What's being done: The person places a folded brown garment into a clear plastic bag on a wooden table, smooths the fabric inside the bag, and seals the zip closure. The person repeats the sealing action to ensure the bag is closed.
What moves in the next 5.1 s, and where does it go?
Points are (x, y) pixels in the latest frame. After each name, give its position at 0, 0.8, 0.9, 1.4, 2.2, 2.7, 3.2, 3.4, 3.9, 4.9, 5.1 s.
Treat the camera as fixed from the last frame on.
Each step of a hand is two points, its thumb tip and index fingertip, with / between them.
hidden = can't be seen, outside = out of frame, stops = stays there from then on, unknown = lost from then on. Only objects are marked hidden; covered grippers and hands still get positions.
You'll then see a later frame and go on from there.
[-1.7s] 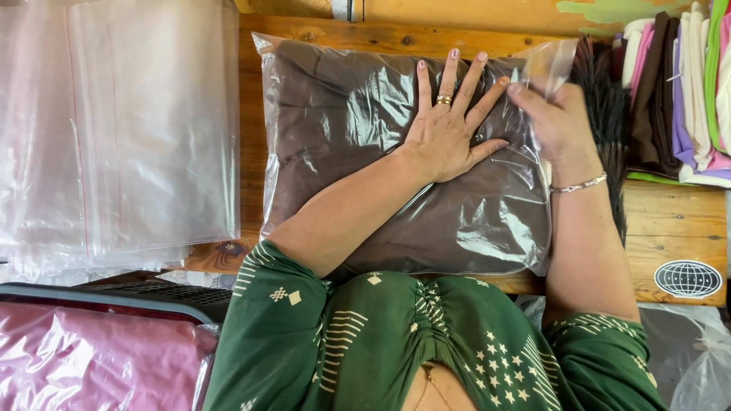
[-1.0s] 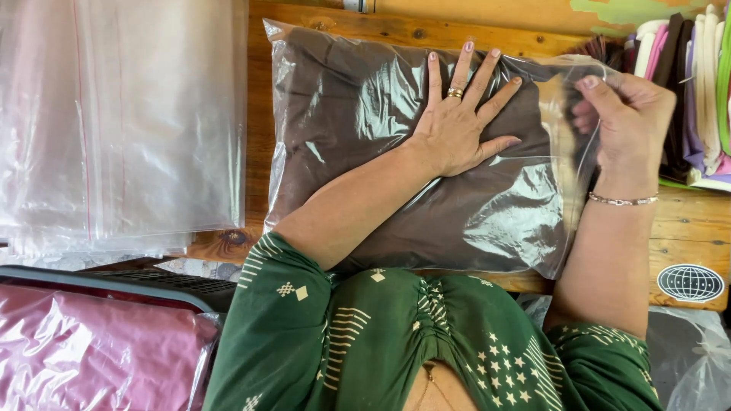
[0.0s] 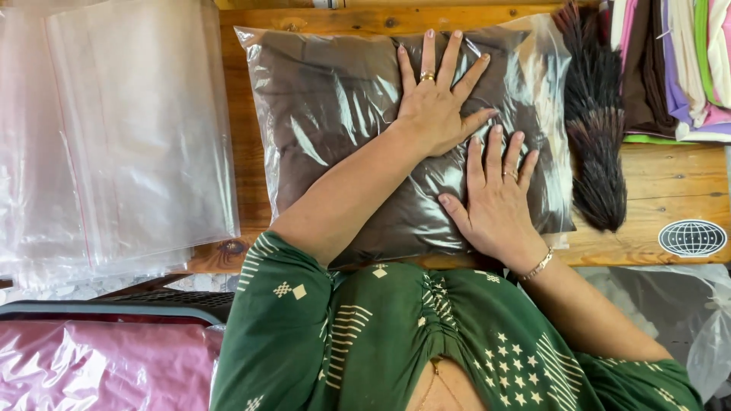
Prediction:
left hand: (495, 110)/(486, 55) (511, 132)/(528, 65) (521, 175)/(533, 104) (553, 208)/(574, 138) (543, 214)/(568, 148) (543, 201)/(558, 149) (547, 203)/(572, 145) (544, 207)/(560, 137) (542, 218)/(558, 177) (546, 214)/(550, 165) (545, 217)/(551, 165)
right hand: (441, 196)/(476, 139) (557, 184)/(564, 188) (560, 190)/(564, 195) (565, 223)/(573, 218) (549, 223)/(547, 225) (559, 231)/(568, 222) (526, 234)/(538, 250) (515, 242)/(519, 251) (540, 238)/(530, 231) (588, 222)/(588, 205) (601, 143)/(590, 134)

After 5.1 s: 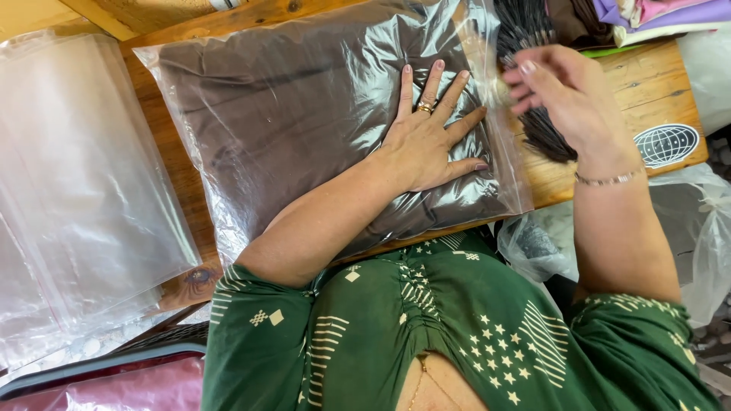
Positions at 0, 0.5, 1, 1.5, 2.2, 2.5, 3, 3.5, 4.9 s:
left hand: (488, 165)/(486, 108) (486, 163)/(485, 109) (486, 164)/(489, 109) (485, 163)/(493, 105) (486, 169)/(496, 111) (485, 163)/(491, 107) (488, 158)/(491, 104) (489, 157)/(491, 104) (485, 145)/(480, 96)
right hand: (523, 71)/(514, 63) (462, 15)/(462, 25) (450, 31)/outside outside (430, 4)/outside (487, 40)/(483, 56) (515, 180)/(514, 135) (516, 194)/(521, 176) (510, 180)/(519, 160)

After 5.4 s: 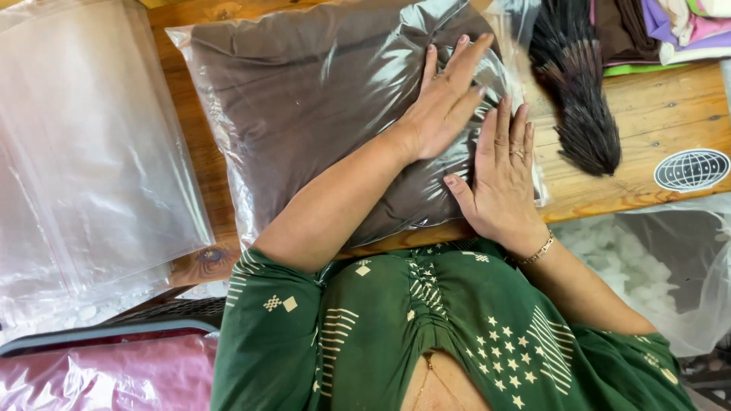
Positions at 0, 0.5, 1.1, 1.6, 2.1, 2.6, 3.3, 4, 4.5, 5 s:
clear plastic zip bag: (365, 121) (362, 107) (367, 127) (369, 101) (373, 103) (366, 114) (386, 157) (381, 137) (384, 144) (362, 89)
folded brown garment: (359, 123) (353, 114) (359, 133) (360, 109) (364, 111) (359, 120) (377, 167) (373, 146) (375, 153) (358, 95)
left hand: (483, 86)/(490, 34) (432, 93)/(401, 26) (375, 116)/(325, 60) (369, 97)/(327, 49) (372, 105)/(330, 56) (347, 108)/(330, 68) (289, 69)/(249, 32) (304, 80)/(266, 48) (302, 76)/(270, 48) unknown
right hand: (447, 177)/(491, 113) (445, 179)/(474, 117) (323, 64)/outside (335, 53)/outside (340, 63)/outside (345, 69)/(357, 5) (302, 88)/(313, 16) (315, 98)/(320, 35) (315, 81)/(323, 28) (382, 26)/outside

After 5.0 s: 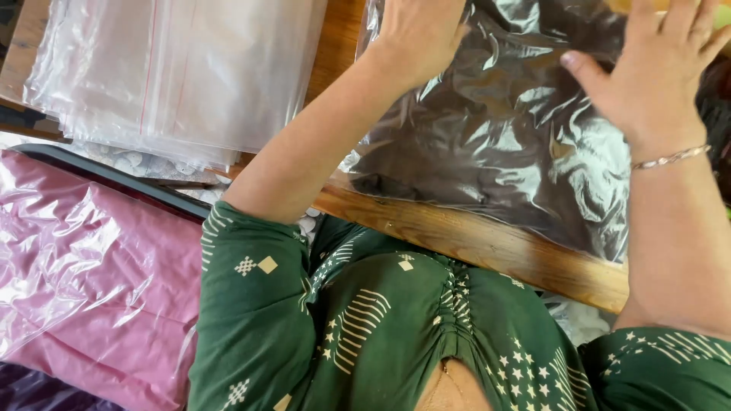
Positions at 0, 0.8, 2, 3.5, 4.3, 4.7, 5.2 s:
clear plastic zip bag: (508, 103) (522, 100) (505, 114) (489, 115) (484, 108) (490, 108) (494, 111)
folded brown garment: (500, 105) (512, 101) (496, 115) (477, 116) (472, 108) stops
right hand: (571, 59)/outside (479, 158)/(508, 99) (622, 143)/(622, 120) (608, 62)/(620, 25) (589, 53)/(597, 47) (634, 49)/(646, 53) (648, 200)/(584, 219)

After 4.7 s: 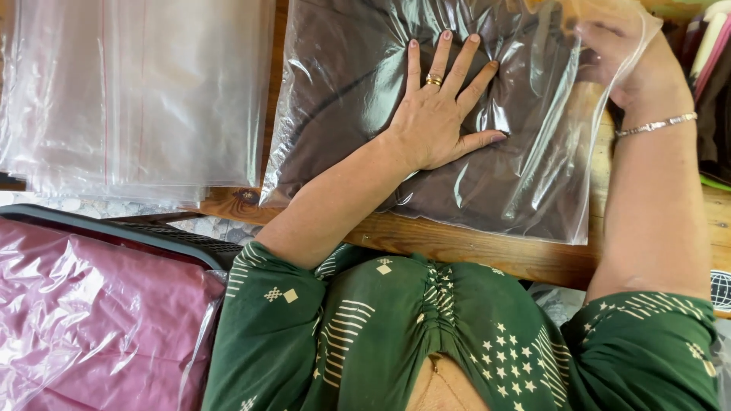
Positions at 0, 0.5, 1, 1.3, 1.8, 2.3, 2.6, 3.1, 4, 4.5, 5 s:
clear plastic zip bag: (443, 108) (447, 110) (449, 109) (445, 107) (439, 107) (435, 135) (439, 136) (430, 128) stops
folded brown garment: (427, 110) (423, 112) (425, 109) (423, 107) (421, 107) (419, 134) (423, 135) (414, 125) stops
left hand: (503, 137)/(494, 63) (506, 136)/(498, 61) (508, 135)/(499, 60) (508, 137)/(500, 61) (507, 137)/(499, 64) (510, 178)/(493, 107) (540, 164)/(505, 113) (584, 148)/(589, 96) (579, 154)/(592, 87) (583, 145)/(589, 84) (586, 146)/(594, 83)
right hand: (573, 31)/(585, 34) (610, 178)/(554, 204) (558, 213)/(545, 215) (539, 221)/(547, 211) (520, 214)/(525, 189) (521, 249)/(512, 222) (516, 240)/(510, 225) (528, 240)/(527, 222) (563, 259)/(567, 275) (559, 265)/(577, 243) (577, 257)/(593, 215)

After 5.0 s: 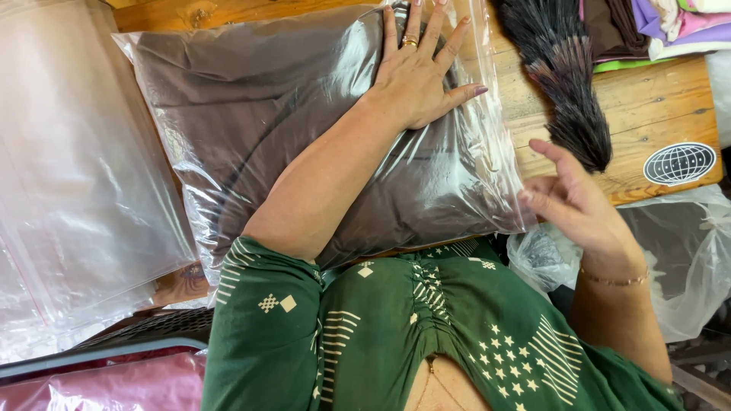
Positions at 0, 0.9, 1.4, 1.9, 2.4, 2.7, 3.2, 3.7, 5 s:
right hand: (524, 197)/(524, 148) (479, 90)/(488, 86) (483, 89)/(491, 88) (480, 89)/(496, 90) (483, 90)/(508, 56) (477, 90)/(479, 75) (476, 92)/(480, 83) (481, 66)/(484, 68) (477, 63)/(484, 61)

